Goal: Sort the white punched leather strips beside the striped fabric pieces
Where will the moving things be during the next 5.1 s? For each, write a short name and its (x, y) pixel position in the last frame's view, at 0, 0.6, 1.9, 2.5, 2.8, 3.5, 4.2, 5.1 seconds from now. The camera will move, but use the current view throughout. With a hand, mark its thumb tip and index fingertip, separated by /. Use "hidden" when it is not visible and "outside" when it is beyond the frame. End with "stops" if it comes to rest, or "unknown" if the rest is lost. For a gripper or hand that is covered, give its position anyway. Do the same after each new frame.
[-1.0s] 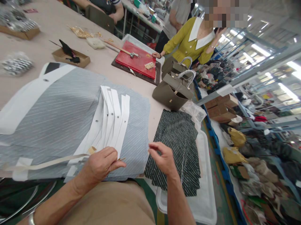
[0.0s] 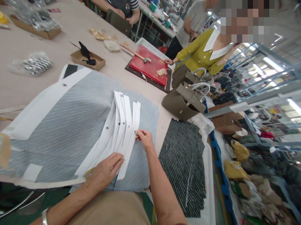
long beige tape strip: (49, 184) (52, 184) (71, 194) (75, 187) (70, 185) (45, 186) (46, 187) (63, 198)
striped fabric panel with white strip: (141, 147) (141, 147) (143, 153) (179, 166) (179, 166) (179, 166) (179, 166) hidden
striped fabric panel with white strip: hidden hidden hidden (141, 146) (141, 146) (141, 146) (140, 147) (171, 156)
left hand: (124, 160)/(125, 164) (127, 166)/(126, 172) (134, 173)/(133, 176) (140, 178)/(131, 179) (136, 175)/(126, 179) (120, 159)/(119, 163) (119, 159)/(117, 164) (125, 166)/(121, 168)
right hand: (137, 130)/(137, 132) (131, 136)/(139, 129) (142, 142)/(146, 129) (181, 161)/(179, 155) (139, 175)/(134, 173) (135, 135)/(134, 135) (129, 141)/(135, 130) (188, 156)/(189, 149)

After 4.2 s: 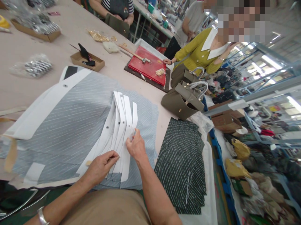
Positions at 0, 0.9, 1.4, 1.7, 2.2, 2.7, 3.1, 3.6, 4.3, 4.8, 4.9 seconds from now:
long beige tape strip: (49, 184) (66, 194) (67, 189) (58, 190) (48, 185) (43, 185) (42, 186) (47, 192) (56, 189) (57, 181) (57, 185)
striped fabric panel with white strip: (140, 146) (171, 154) (180, 165) (180, 165) (180, 165) (180, 165) (180, 165) (180, 165) hidden hidden hidden
striped fabric panel with white strip: hidden (140, 144) (140, 144) (140, 144) (140, 144) (140, 144) (139, 144) (141, 150) (179, 165) stops
left hand: (119, 157)/(117, 162) (126, 164)/(121, 166) (134, 174)/(126, 177) (126, 172)/(121, 174) (118, 158)/(119, 160) (116, 155)/(118, 158) (116, 155)/(117, 158) (118, 157)/(118, 158) (128, 167)/(120, 170) (127, 167)/(120, 168) (124, 163)/(123, 162)
right hand: (129, 140)/(135, 129) (188, 153)/(188, 147) (151, 170)/(149, 163) (131, 170)/(128, 171) (134, 136)/(132, 138) (129, 124)/(130, 123) (123, 133)/(131, 123) (138, 131)/(135, 128) (188, 156)/(190, 153) (129, 166)/(124, 166) (128, 163)/(123, 164)

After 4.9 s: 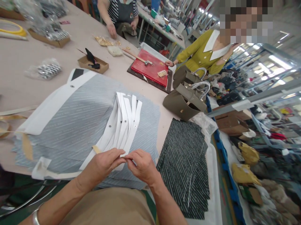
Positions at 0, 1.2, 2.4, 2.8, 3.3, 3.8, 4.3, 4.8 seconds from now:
long beige tape strip: (61, 176) (67, 171) (74, 173) (71, 165) (62, 170) (59, 171) (60, 173) (54, 181)
striped fabric panel with white strip: (143, 142) (142, 144) (174, 164) (182, 165) stops
left hand: (124, 160)/(123, 159) (127, 155)/(126, 161) (134, 164)/(125, 168) (137, 167)/(125, 168) (124, 153)/(123, 158) (121, 150)/(120, 154) stops
right hand: (128, 160)/(124, 161) (129, 132)/(138, 125) (196, 153)/(196, 148) (142, 163)/(138, 157) (132, 146)/(129, 147) (134, 119)/(134, 121) (133, 125)/(140, 120) (147, 131)/(148, 122)

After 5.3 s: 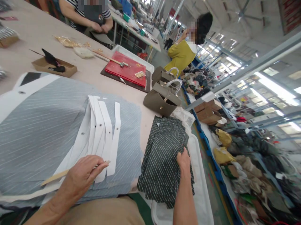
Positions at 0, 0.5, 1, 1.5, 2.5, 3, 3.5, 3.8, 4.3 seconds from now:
long beige tape strip: (31, 196) (28, 182) (14, 195) (18, 197) (14, 206) (11, 205) (9, 206) (10, 207) (0, 212)
left hand: (107, 165)/(103, 167) (112, 167)/(103, 173) (104, 157)/(105, 161) (101, 158)/(101, 163) (100, 159)/(100, 163) (100, 159)/(101, 162) (99, 158)/(101, 162) (99, 158)/(100, 162) (101, 160)/(101, 163)
right hand: (181, 151)/(184, 147) (113, 167)/(108, 167) (119, 139)/(117, 139) (116, 127)/(116, 128) (123, 130)/(126, 128) (122, 132)/(122, 130) (122, 132)/(124, 131) (127, 128)/(129, 132) (119, 137)/(124, 126)

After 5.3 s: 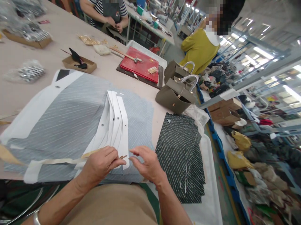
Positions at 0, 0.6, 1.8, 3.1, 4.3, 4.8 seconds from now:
long beige tape strip: (54, 161) (43, 168) (46, 177) (61, 160) (50, 165) (48, 172)
striped fabric panel with white strip: (136, 137) (136, 137) (135, 140) (173, 153) stops
left hand: (125, 161)/(114, 164) (110, 149)/(112, 153) (109, 148)/(110, 151) (123, 156)/(119, 158) (112, 147)/(115, 150) (111, 147)/(113, 151)
right hand: (130, 158)/(128, 153) (117, 148)/(113, 151) (121, 136)/(127, 125) (175, 146)/(175, 142) (130, 126)/(130, 128) (126, 124)/(131, 122)

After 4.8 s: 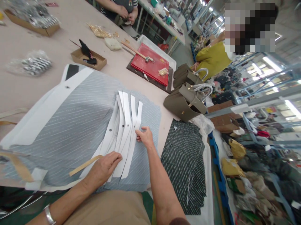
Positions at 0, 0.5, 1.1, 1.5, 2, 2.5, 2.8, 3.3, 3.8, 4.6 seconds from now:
long beige tape strip: (56, 187) (57, 191) (75, 194) (77, 180) (64, 183) (61, 180) (57, 186) (55, 188) (57, 195) (75, 179)
striped fabric panel with white strip: (143, 148) (143, 149) (169, 157) (182, 167) (182, 167) (182, 167) (182, 167) (182, 167) (182, 167) hidden
striped fabric panel with white strip: hidden hidden (144, 145) (144, 145) (144, 145) (144, 145) (144, 145) (144, 145) (143, 150) (180, 170)
left hand: (121, 159)/(122, 162) (122, 160)/(122, 162) (127, 166)/(124, 166) (140, 175)/(132, 176) (132, 170)/(128, 170) (125, 157)/(125, 160) (122, 155)/(122, 159) (122, 155)/(122, 159) (123, 157)/(122, 159) (137, 169)/(128, 171)
right hand: (135, 131)/(140, 129) (136, 136)/(139, 126) (185, 151)/(183, 145) (187, 159)/(184, 153) (134, 169)/(132, 169) (140, 130)/(138, 129) (134, 125)/(134, 125) (135, 127)/(140, 127) (133, 139)/(136, 127) (195, 162)/(197, 156)

